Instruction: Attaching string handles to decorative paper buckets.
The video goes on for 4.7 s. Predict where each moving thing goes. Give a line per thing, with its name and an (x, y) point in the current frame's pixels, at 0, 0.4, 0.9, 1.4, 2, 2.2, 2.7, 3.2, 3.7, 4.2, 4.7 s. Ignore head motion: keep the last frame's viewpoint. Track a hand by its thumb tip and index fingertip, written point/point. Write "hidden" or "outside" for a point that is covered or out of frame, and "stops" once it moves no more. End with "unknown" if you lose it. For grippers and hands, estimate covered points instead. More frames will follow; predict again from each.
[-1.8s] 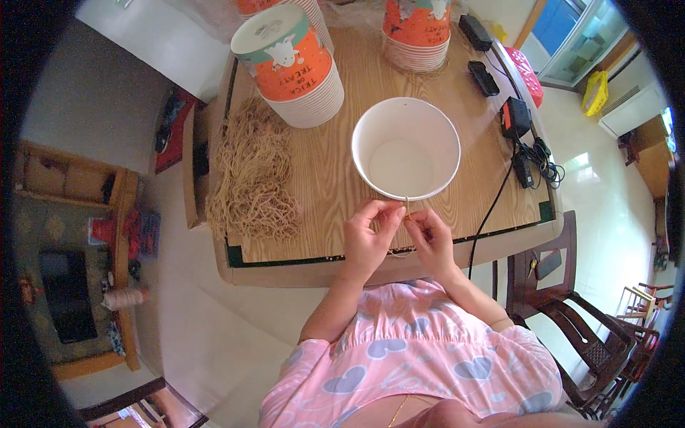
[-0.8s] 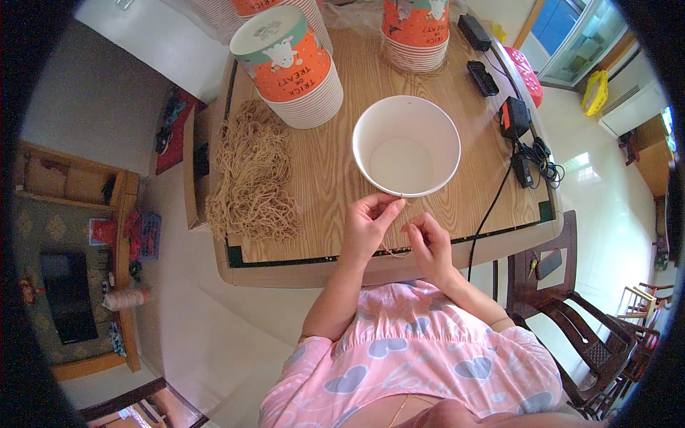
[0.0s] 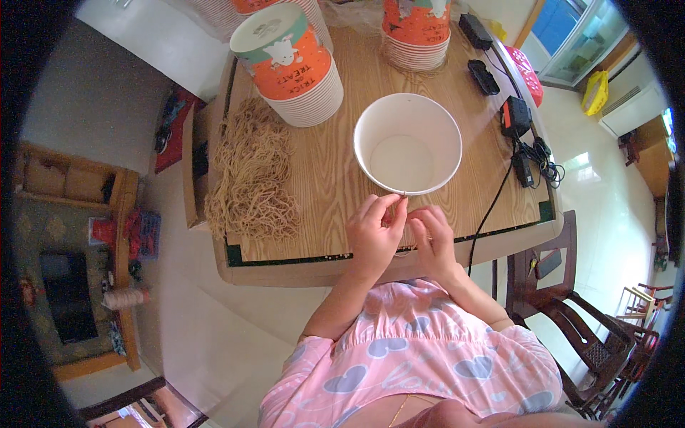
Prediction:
piece of tan twine: (408, 219) (417, 221) (417, 220) (417, 221) (415, 217) (412, 215) (410, 209) (410, 219) (412, 236) (406, 210) (408, 211)
right hand: (412, 222)/(412, 220) (426, 198)/(426, 187) (419, 194)/(421, 189) (419, 194)/(421, 188) (423, 208)/(428, 203) (409, 210)/(413, 202) (403, 222)/(405, 217) (411, 208)/(414, 203) (408, 207)/(409, 199) (402, 221)/(404, 210) (405, 224)/(406, 218)

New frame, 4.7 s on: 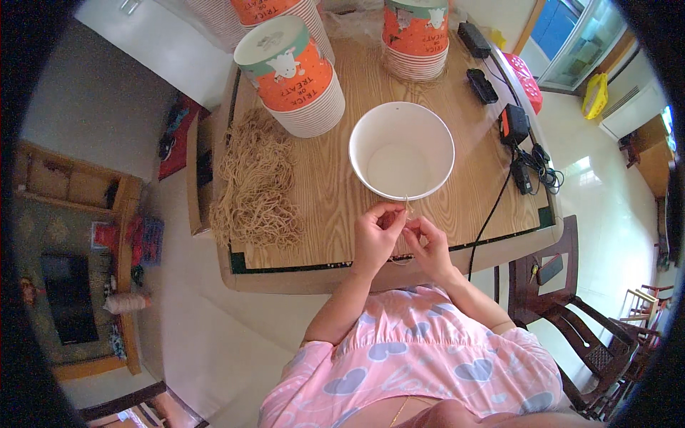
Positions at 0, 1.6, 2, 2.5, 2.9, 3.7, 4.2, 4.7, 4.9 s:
paper bucket with white inside: (401, 152) (400, 146) (400, 146) (399, 145) (387, 137) (369, 156) (418, 179) (417, 167) (415, 164)
piece of tan twine: (408, 219) (393, 258) (392, 259) (392, 259) (399, 214) (463, 164) (425, 187) (431, 168) (441, 173)
left hand: (403, 213)/(402, 212) (400, 197)/(403, 195) (402, 197)/(403, 196) (399, 195)/(403, 192) (358, 168)/(346, 168) (371, 218)/(370, 200) (463, 198)/(460, 188) (433, 328)/(444, 325) (453, 406)/(471, 420)
right hand: (406, 232)/(407, 226) (405, 240)/(411, 243) (405, 234)/(409, 235) (405, 237)/(407, 237) (420, 240)/(423, 239) (523, 173)/(520, 171) (366, 260)/(341, 238) (452, 204)/(453, 202) (460, 195)/(466, 193)

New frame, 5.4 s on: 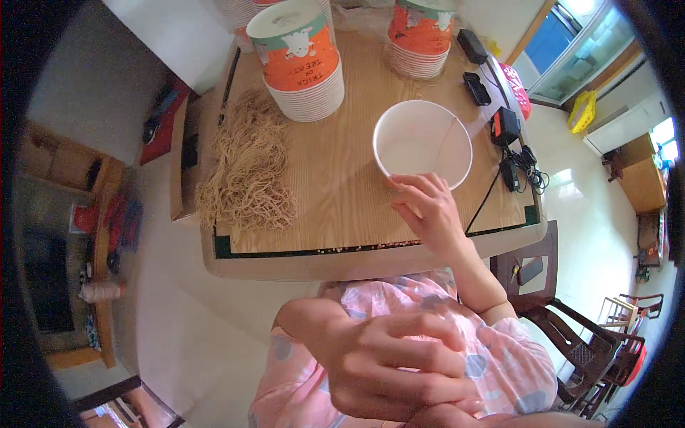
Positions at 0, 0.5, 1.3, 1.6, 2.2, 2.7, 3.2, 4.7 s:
paper bucket with white inside: (422, 148) (403, 149) (402, 149) (401, 150) (400, 152) (405, 153) (405, 153) (397, 158)
piece of tan twine: (446, 150) (413, 135) (404, 136) (402, 138) (399, 140) (393, 170) (400, 162) (372, 168)
left hand: (460, 412)/(471, 408) (382, 221)/(387, 212) (400, 212)/(399, 206) (400, 209)/(401, 203) (403, 207)/(407, 209) (404, 233)/(407, 235) (395, 197)/(408, 187) (392, 221)/(394, 215)
right hand: (401, 203)/(401, 199) (433, 186)/(434, 180) (414, 190)/(416, 186) (412, 192)/(415, 188) (415, 198)/(414, 194) (430, 222)/(429, 215) (409, 232)/(410, 228) (417, 218)/(419, 209)

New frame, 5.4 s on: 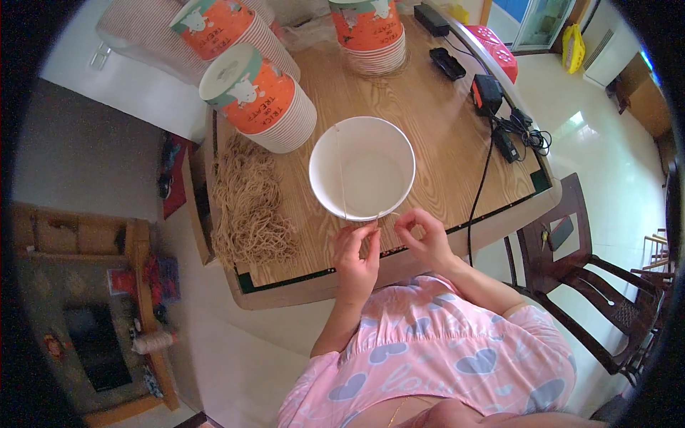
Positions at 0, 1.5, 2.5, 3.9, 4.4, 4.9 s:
right hand: (398, 230)/(401, 225) (387, 236)/(392, 229) (400, 222)/(393, 221) (396, 230)/(390, 236) (392, 236)/(394, 234) (394, 231)/(391, 240)

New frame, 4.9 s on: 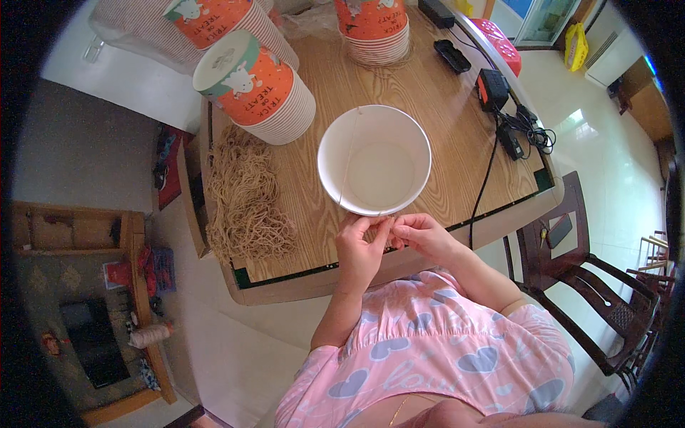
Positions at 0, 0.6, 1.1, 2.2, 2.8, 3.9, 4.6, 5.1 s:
right hand: (396, 228)/(392, 237) (395, 232)/(396, 228) (395, 236)/(403, 232) (404, 215)/(411, 234) (406, 229)/(402, 230) (401, 229)/(400, 231) (409, 219)/(407, 229) (402, 227)/(402, 226)

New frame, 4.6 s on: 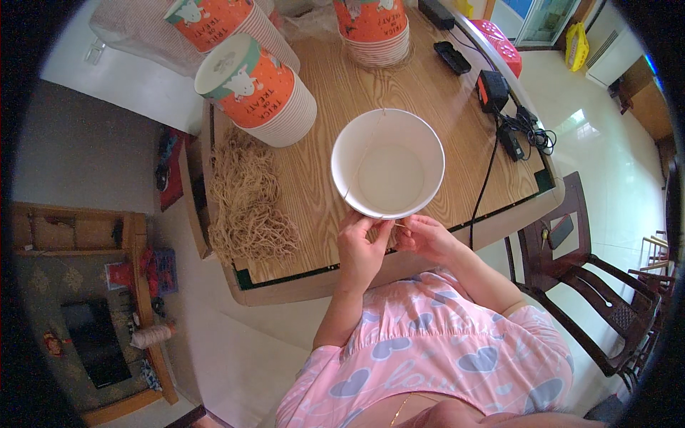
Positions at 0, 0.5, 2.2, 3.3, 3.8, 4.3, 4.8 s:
left hand: (390, 223)/(383, 218) (384, 223)/(378, 221) (392, 226)/(390, 224) (388, 227)/(384, 225) (393, 238)/(392, 231) (389, 235)/(390, 226) (391, 228)/(390, 219)
right hand: (409, 220)/(408, 230) (403, 228)/(403, 228) (399, 233)/(404, 228) (399, 235)/(401, 230) (404, 227)/(403, 224) stops

